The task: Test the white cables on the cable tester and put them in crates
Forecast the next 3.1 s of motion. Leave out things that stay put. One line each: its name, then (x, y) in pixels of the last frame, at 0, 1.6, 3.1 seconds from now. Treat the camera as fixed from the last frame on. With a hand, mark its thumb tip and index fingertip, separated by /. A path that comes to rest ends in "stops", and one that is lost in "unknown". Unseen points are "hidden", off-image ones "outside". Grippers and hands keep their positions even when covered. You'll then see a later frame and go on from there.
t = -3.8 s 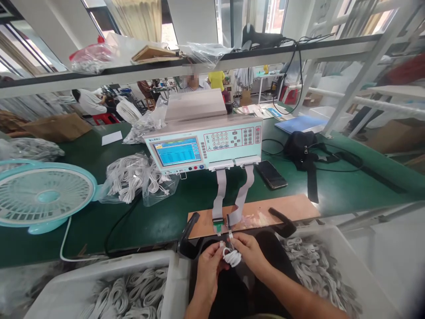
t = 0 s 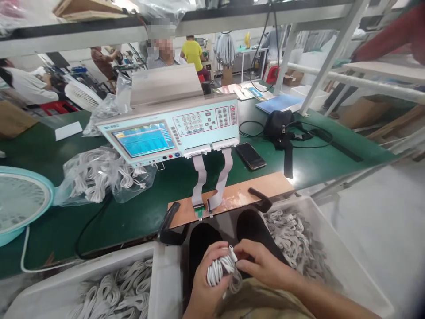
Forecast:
coiled white cable: (226, 263) (208, 279) (213, 237)
coiled white cable: (214, 274) hidden (198, 249)
left hand: (229, 274)/(228, 256) (217, 279)/(216, 261) (203, 226)/(203, 230)
right hand: (242, 262)/(238, 261) (226, 273)/(226, 279) (209, 220)/(213, 227)

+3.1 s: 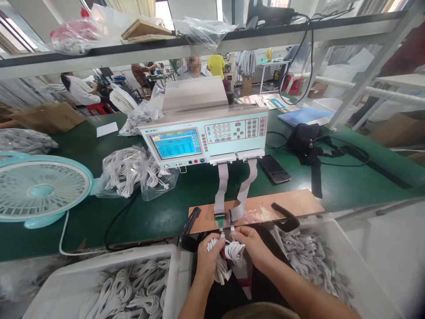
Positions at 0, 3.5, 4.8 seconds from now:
coiled white cable: (218, 261) (248, 295) hidden
right hand: (232, 232)/(235, 240) (250, 305)/(243, 284) outside

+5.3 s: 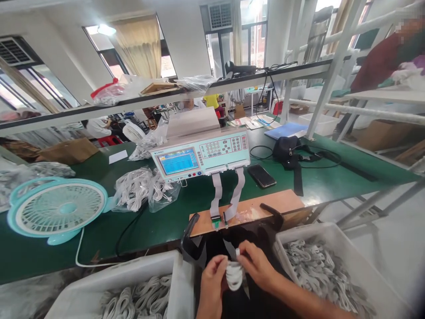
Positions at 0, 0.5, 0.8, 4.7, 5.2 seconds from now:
coiled white cable: (234, 275) (228, 252) (229, 249) hidden hidden
left hand: (229, 261)/(228, 262) (224, 240)/(222, 239) (224, 237)/(225, 238) unknown
right hand: (240, 261)/(239, 263) (228, 235)/(230, 239) (227, 232)/(229, 238) unknown

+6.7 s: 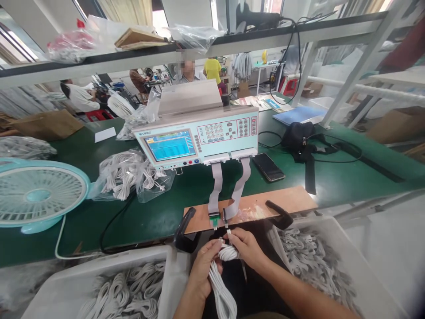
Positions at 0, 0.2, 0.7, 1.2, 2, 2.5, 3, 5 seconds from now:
coiled white cable: (222, 292) (219, 292) (214, 288) (222, 275) (217, 262) (227, 278) (238, 288) (237, 259)
left hand: (222, 240)/(224, 242) (219, 240)/(222, 242) (220, 237)/(223, 245) (217, 234)/(220, 244) (217, 229)/(220, 239) (219, 231)/(224, 240) (228, 231)/(234, 242) unknown
right hand: (229, 234)/(226, 243) (227, 233)/(223, 240) (224, 231)/(222, 239) (224, 230)/(221, 237) (224, 230)/(221, 237) (223, 233)/(225, 240) (279, 257)/(277, 251) (237, 237)/(238, 246)

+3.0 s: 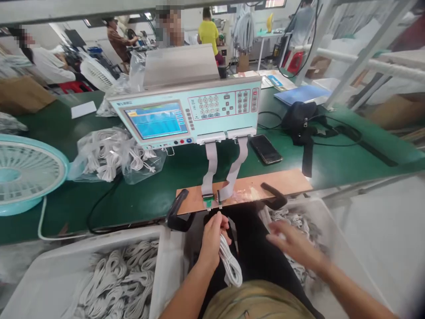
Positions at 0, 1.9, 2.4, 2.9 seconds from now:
coiled white cable: (230, 263) (231, 238) (221, 227) (220, 228)
right hand: (271, 235)/(269, 229) (230, 218)/(232, 225) (220, 213)/(221, 220) (220, 213)/(220, 220)

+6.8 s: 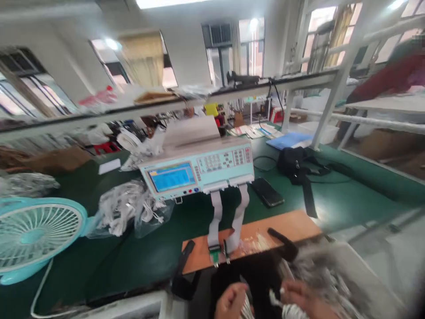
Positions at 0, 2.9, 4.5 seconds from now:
coiled white cable: (246, 309) (231, 292) (227, 284)
left hand: (243, 286)/(244, 287) (224, 280)/(220, 275) (219, 267)/(224, 277)
right hand: (296, 289)/(303, 301) (229, 268)/(233, 279) (226, 264)/(224, 274)

